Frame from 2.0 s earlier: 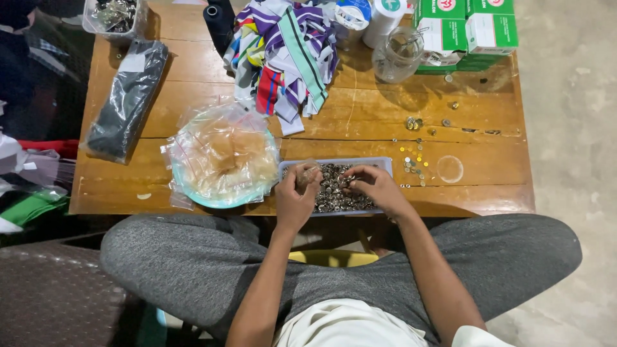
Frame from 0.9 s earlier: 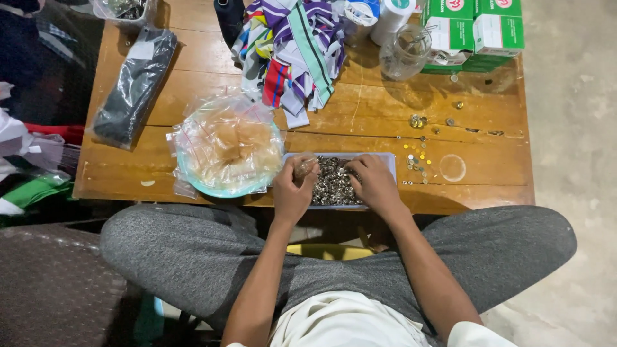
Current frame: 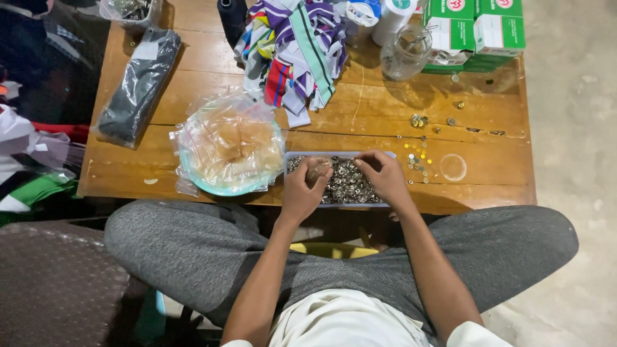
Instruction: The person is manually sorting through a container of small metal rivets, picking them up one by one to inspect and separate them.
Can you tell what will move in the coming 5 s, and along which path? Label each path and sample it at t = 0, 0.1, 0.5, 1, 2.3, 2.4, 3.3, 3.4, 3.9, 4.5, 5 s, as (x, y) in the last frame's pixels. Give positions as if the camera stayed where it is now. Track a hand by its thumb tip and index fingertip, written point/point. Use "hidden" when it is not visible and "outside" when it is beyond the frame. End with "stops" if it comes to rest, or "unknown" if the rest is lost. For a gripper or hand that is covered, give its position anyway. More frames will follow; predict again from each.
right hand: (356, 163)/(356, 157) (357, 162)/(356, 157) (354, 163)/(350, 158) (351, 180)/(349, 173) (350, 183)/(346, 177) (351, 181)/(347, 174) (349, 188)/(348, 180) (347, 189)/(346, 182) (342, 196)/(340, 188) (339, 194)/(338, 188) (334, 198)/(331, 188)

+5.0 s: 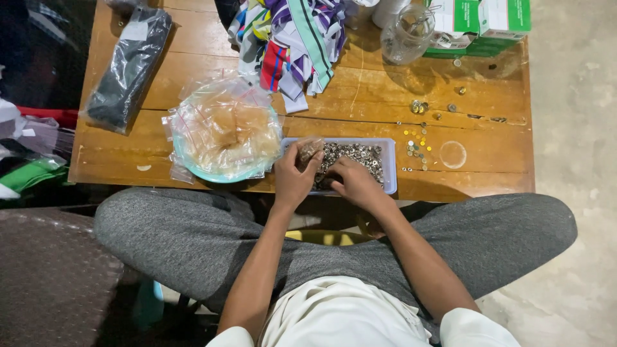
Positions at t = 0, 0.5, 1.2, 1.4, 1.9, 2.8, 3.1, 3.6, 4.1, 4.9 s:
small clear plastic cup: (309, 150) (309, 151) (308, 150) (306, 151) (307, 152) (317, 158) (312, 156) (316, 156) stops
left hand: (320, 153)/(312, 142) (322, 151)/(313, 139) (320, 151)/(312, 141) (324, 153)/(311, 142) (322, 151)/(313, 147) (327, 156)/(324, 153) (323, 154)/(319, 152) (329, 153)/(324, 150) stops
right hand: (331, 184)/(328, 174) (332, 178)/(331, 168) (334, 168)/(333, 158) (330, 165)/(327, 151) (347, 175)/(345, 165) (354, 154)/(353, 144) (337, 170)/(332, 160) (359, 167)/(357, 157) (366, 164)/(363, 155) (355, 159)/(353, 147)

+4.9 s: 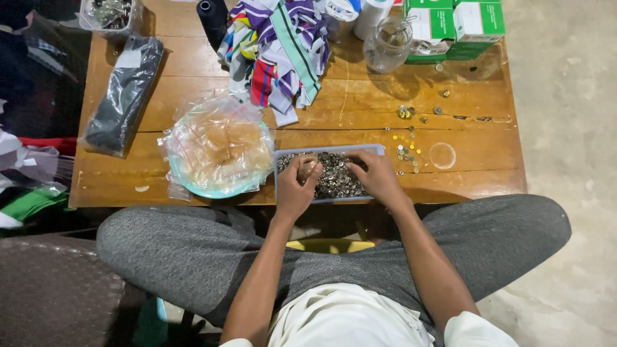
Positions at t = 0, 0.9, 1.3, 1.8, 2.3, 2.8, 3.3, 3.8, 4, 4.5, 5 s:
left hand: (320, 165)/(316, 163) (319, 162)/(318, 162) (316, 161)/(315, 159) (310, 158)/(310, 157) (305, 158)/(305, 157) (308, 158)/(308, 158) (308, 159)/(307, 158) (310, 162)/(309, 160) stops
right hand: (346, 166)/(344, 155) (338, 179)/(343, 153) (328, 175)/(322, 160) (330, 169)/(322, 157) (354, 169)/(343, 160) (357, 166)/(350, 157) (358, 164)/(351, 155) stops

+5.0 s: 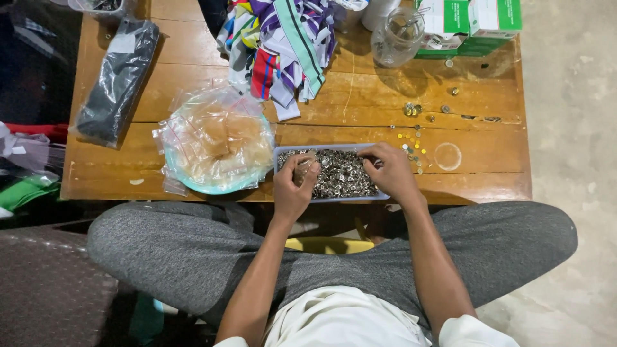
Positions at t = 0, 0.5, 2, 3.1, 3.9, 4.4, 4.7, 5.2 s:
small clear plastic cup: (307, 170) (304, 171) (308, 173) (307, 172) (309, 172) (325, 181) (324, 177) (310, 162)
left hand: (317, 163)/(314, 161) (315, 165)/(314, 162) (319, 167)/(316, 165) (319, 166)/(316, 163) (321, 167)/(319, 164) (333, 189)/(327, 170) (337, 190)/(330, 169) (323, 176)/(309, 149)
right hand: (365, 163)/(358, 157) (356, 165)/(354, 151) (350, 169)/(348, 162) (337, 187)/(333, 182) (342, 177)/(338, 172) (339, 177)/(334, 171) (345, 173)/(338, 162) (348, 173)/(343, 168)

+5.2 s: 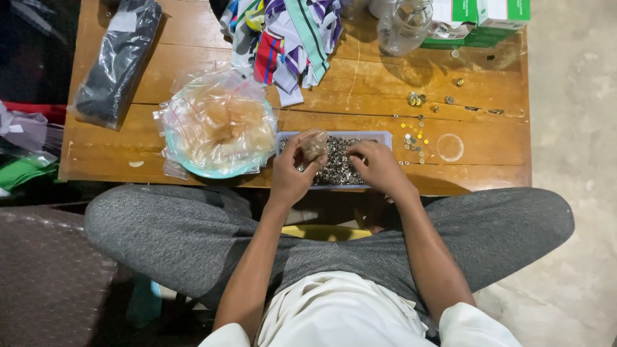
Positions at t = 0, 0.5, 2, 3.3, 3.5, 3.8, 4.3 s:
small clear plastic cup: (313, 146) (310, 145) (306, 147) (319, 156) (303, 150) (303, 145) (300, 146)
left hand: (326, 160)/(313, 132) (323, 152)/(314, 139) (316, 152)/(308, 147) (333, 166)/(329, 154) (312, 145)/(311, 144) (312, 141)/(312, 134) (309, 142)/(308, 134)
right hand: (351, 160)/(346, 154) (341, 171)/(337, 159) (363, 155)/(352, 143) (348, 142)/(345, 143) (331, 151)/(329, 141) (336, 165)/(330, 157) (356, 160)/(350, 149)

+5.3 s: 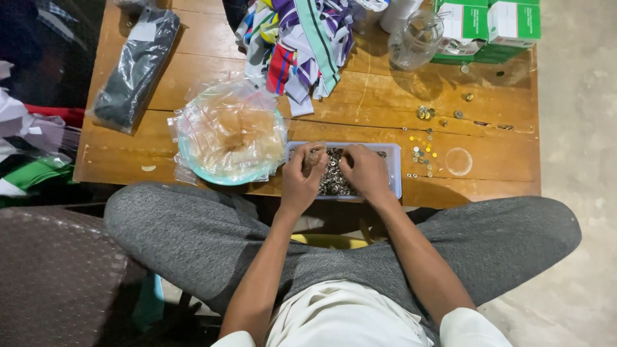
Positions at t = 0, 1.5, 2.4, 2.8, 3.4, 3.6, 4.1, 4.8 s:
small clear plastic cup: (314, 157) (297, 150) (314, 154) (314, 153) (322, 156) (321, 155) (320, 155) (331, 164)
left hand: (324, 157)/(322, 150) (305, 146)/(304, 141) (321, 153)/(319, 148) (321, 150)/(320, 143) (332, 152)/(329, 149) (331, 152)/(328, 149) (329, 153)/(327, 147) (340, 167)/(339, 159)
right hand: (340, 159)/(343, 156) (328, 182)/(320, 170) (367, 165)/(358, 156) (358, 175)/(359, 158) (369, 165)/(368, 153) (369, 163)/(366, 151) (369, 170)/(368, 150) (367, 165)/(368, 140)

